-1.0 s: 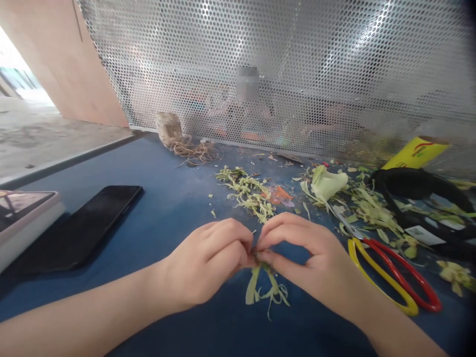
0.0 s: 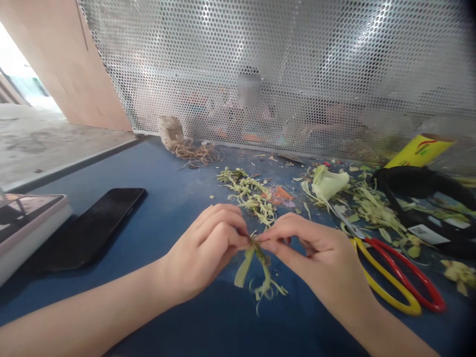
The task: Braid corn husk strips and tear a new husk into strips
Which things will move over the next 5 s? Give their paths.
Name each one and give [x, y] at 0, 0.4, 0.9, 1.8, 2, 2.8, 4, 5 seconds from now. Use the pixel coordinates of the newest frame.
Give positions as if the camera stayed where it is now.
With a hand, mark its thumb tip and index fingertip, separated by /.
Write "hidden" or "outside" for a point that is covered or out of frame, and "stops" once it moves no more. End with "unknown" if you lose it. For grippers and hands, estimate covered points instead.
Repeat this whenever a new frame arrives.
small green corn husk braid with frayed ends: [259, 258] [263, 262] [255, 248] [257, 245] [251, 238] [258, 250] [264, 261] [259, 241]
left hand: [240, 244]/[247, 252] [241, 247]/[249, 255] [242, 242]/[244, 251] [245, 232]/[242, 243] [243, 232]/[240, 242] [238, 239]/[244, 252] [248, 250]/[247, 264] [261, 266]/[256, 268]
right hand: [267, 244]/[261, 246] [267, 246]/[262, 250] [257, 262]/[259, 259] [261, 249]/[256, 252] [263, 247]/[255, 252] [272, 242]/[272, 249] [267, 238]/[269, 235] [276, 253]/[266, 264]

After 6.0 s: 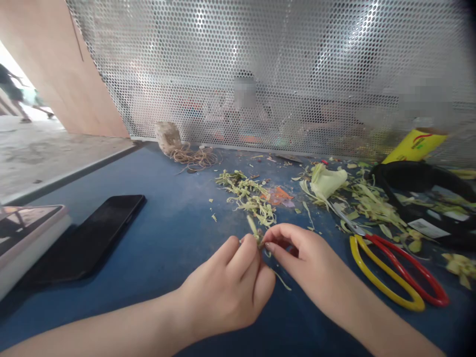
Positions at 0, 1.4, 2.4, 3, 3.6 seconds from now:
small green corn husk braid with frayed ends: [260, 243] [262, 263] [263, 269] [262, 267] [274, 277]
left hand: [261, 272]/[256, 271] [247, 278]/[247, 294] [243, 258]/[246, 269] [245, 262]/[248, 273] [247, 276]/[256, 288]
right hand: [269, 246]/[263, 249] [268, 271]/[269, 269] [274, 260]/[251, 253] [270, 255]/[258, 256] [265, 255]/[261, 257]

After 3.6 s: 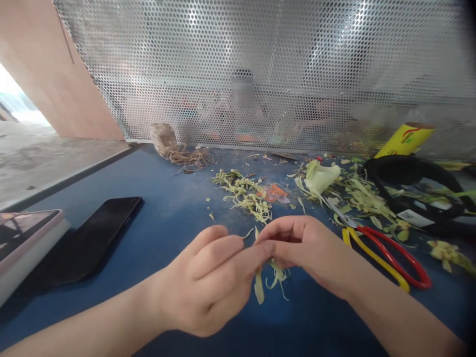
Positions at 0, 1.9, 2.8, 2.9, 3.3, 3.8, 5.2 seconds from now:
small green corn husk braid with frayed ends: [268, 268] [274, 249] [268, 258] [267, 261] [264, 251] [261, 252] [261, 260]
left hand: [242, 268]/[251, 279] [250, 267]/[273, 271] [232, 259]/[257, 249] [231, 264]/[256, 255] [224, 260]/[251, 249] [227, 262]/[243, 252] [235, 252]/[243, 259]
right hand: [259, 248]/[256, 251] [260, 221]/[261, 228] [253, 236]/[258, 241] [252, 239]/[254, 245] [251, 252]/[243, 212] [250, 243]/[248, 213] [248, 256]/[247, 222]

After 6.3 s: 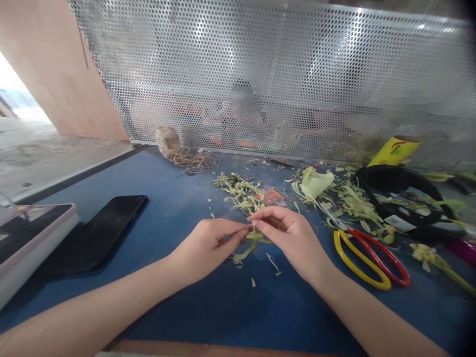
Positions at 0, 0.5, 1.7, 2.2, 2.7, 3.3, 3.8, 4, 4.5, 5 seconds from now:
small green corn husk braid with frayed ends: [252, 242] [248, 235] [243, 252] [244, 252] [243, 244] [247, 237] [251, 239] [247, 238] [246, 238] [256, 252]
left hand: [245, 234]/[252, 238] [229, 225]/[238, 230] [239, 232]/[231, 237] [243, 237]/[233, 246] [240, 227]/[231, 237] [241, 239]/[239, 228] [238, 234]/[246, 237] [235, 231]/[243, 234] [235, 228]/[240, 226] [235, 240]/[246, 242]
right hand: [257, 223]/[250, 223] [256, 217]/[256, 218] [243, 229]/[246, 231] [243, 228]/[245, 230] [249, 231]/[254, 233] [255, 215]/[258, 219] [254, 216]/[256, 219] [255, 216]/[255, 218] [254, 218]/[259, 218] [249, 223]/[256, 214]

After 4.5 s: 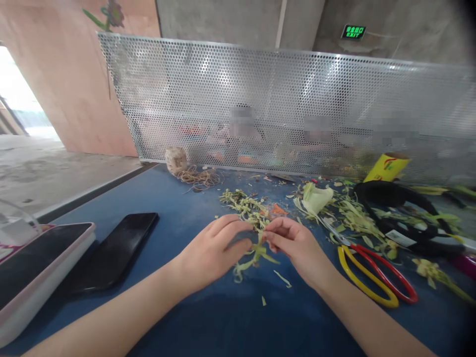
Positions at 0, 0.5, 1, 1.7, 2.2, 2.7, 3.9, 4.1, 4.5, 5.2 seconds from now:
small green corn husk braid with frayed ends: [257, 254] [268, 268] [265, 296] [248, 278] [250, 268] [251, 260] [246, 262] [242, 270] [245, 272] [244, 275]
left hand: [248, 244]/[252, 242] [249, 255]/[258, 257] [247, 266]/[258, 266] [253, 254]/[250, 236] [252, 262]/[250, 247] [249, 253]/[250, 219] [249, 253]/[250, 227] [253, 251]/[251, 227] [253, 254]/[251, 229] [255, 258]/[250, 229]
right hand: [264, 234]/[268, 234] [260, 239]/[265, 230] [255, 262]/[252, 236] [252, 264]/[256, 253] [255, 253]/[254, 253] [258, 248]/[257, 250] [258, 256]/[255, 247] [261, 252]/[257, 253] [260, 255]/[258, 262] [260, 261]/[260, 241]

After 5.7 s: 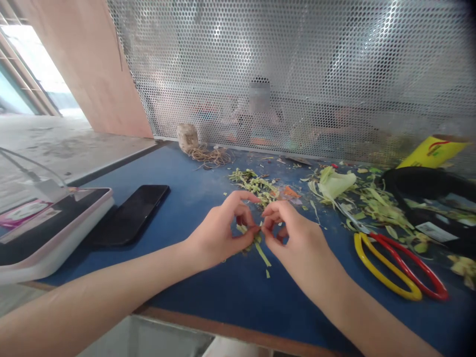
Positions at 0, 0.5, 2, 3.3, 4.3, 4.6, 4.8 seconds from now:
small green corn husk braid with frayed ends: [255, 240] [257, 235] [250, 236] [253, 226] [259, 219] [258, 221] [263, 216]
left hand: [252, 229]/[258, 203] [254, 223]/[252, 199] [242, 229]/[254, 213] [252, 228]/[250, 222] [244, 215]/[248, 224] [248, 217]/[249, 221] [245, 213]/[248, 218]
right hand: [272, 231]/[265, 218] [272, 234]/[261, 232] [271, 236]/[268, 238] [269, 229]/[270, 225] [271, 225]/[265, 201] [258, 221]/[257, 210] [261, 221]/[268, 193]

